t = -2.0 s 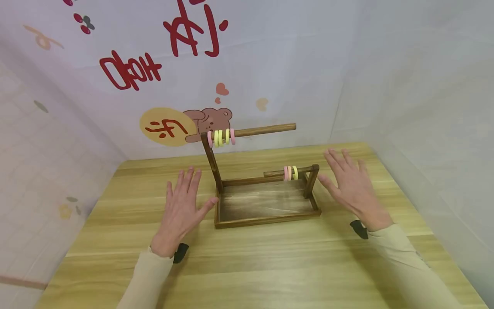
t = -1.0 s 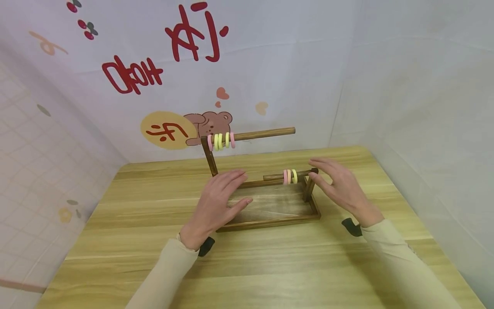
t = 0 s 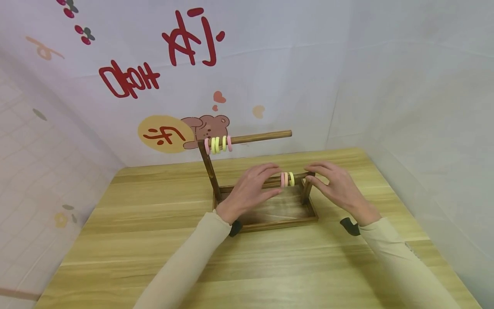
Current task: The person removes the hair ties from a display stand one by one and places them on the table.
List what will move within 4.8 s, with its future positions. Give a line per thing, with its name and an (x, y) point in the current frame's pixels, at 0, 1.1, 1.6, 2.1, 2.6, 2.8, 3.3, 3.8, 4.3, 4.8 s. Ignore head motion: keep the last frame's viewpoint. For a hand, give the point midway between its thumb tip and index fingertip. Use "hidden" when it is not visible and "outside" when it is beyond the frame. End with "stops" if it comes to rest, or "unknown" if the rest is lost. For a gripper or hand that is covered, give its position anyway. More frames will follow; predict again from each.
pink hair tie: (283, 179) (281, 179) (277, 180) (272, 180) (267, 181) (263, 182) (254, 185) (245, 192) (235, 203) (223, 216)
left hand: (283, 182) (286, 180) (281, 181) (275, 182) (270, 183) (267, 184) (257, 187) (248, 195) (238, 205) (226, 221)

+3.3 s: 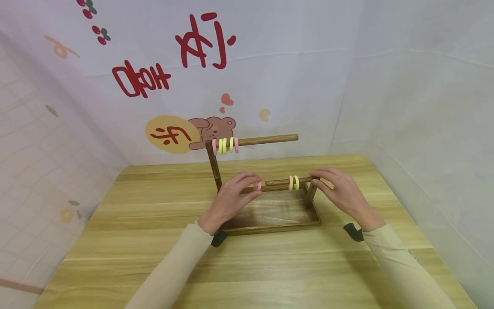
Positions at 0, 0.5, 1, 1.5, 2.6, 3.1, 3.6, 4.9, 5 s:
pink hair tie: (259, 186) (251, 193) (240, 203) (228, 216) (213, 240) (210, 244) (207, 246) stops
left hand: (262, 188) (254, 196) (243, 206) (232, 220) (217, 245) (214, 248) (211, 251) (209, 244) (210, 240)

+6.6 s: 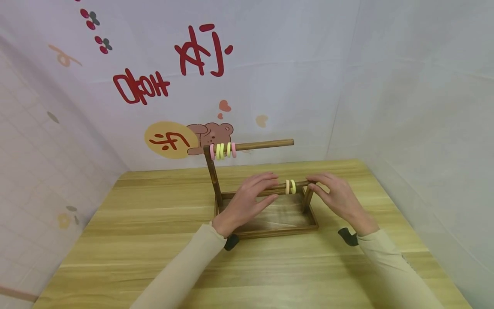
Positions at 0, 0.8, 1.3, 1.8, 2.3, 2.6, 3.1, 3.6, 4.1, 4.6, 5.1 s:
peach hair tie: (287, 187) (287, 187) (287, 187) (288, 188) (287, 187) (286, 187) (283, 187) (279, 187) (276, 188) (273, 188) (269, 188)
left hand: (280, 192) (289, 187) (291, 188) (291, 189) (289, 188) (288, 187) (286, 187) (281, 188) (279, 189) (276, 190) (272, 190)

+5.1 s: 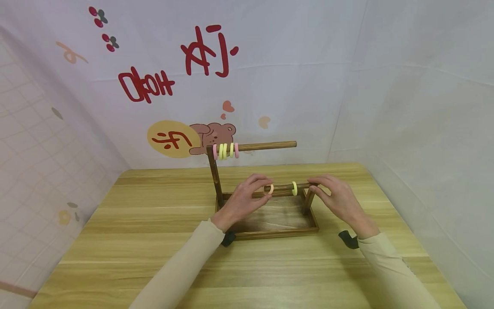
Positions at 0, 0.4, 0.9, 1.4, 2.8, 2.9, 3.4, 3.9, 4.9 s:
peach hair tie: (271, 189) (267, 189) (259, 191) (250, 197) (229, 220) (228, 223) (221, 235) (216, 245) (216, 252)
left hand: (274, 191) (270, 191) (263, 193) (254, 200) (232, 223) (231, 225) (223, 237) (218, 249) (218, 255)

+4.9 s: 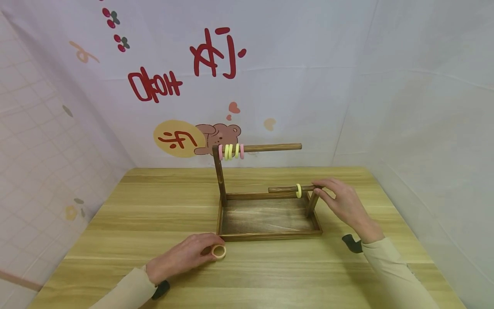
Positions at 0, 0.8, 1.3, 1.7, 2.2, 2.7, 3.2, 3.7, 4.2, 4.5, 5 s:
left hand: (221, 254) (222, 254) (242, 241) (268, 220) (288, 203) (298, 191) stops

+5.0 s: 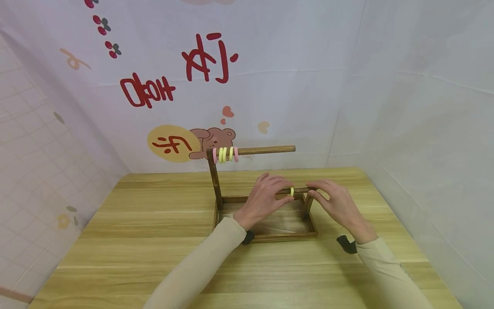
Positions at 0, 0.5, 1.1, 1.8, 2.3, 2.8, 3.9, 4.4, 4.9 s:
yellow hair tie: (293, 191) (290, 191) (287, 191) (280, 191) (278, 191) (273, 192) (266, 192) (261, 192) (255, 193)
left hand: (295, 194) (293, 194) (290, 193) (283, 192) (280, 193) (275, 195) (268, 195) (263, 195) (257, 196)

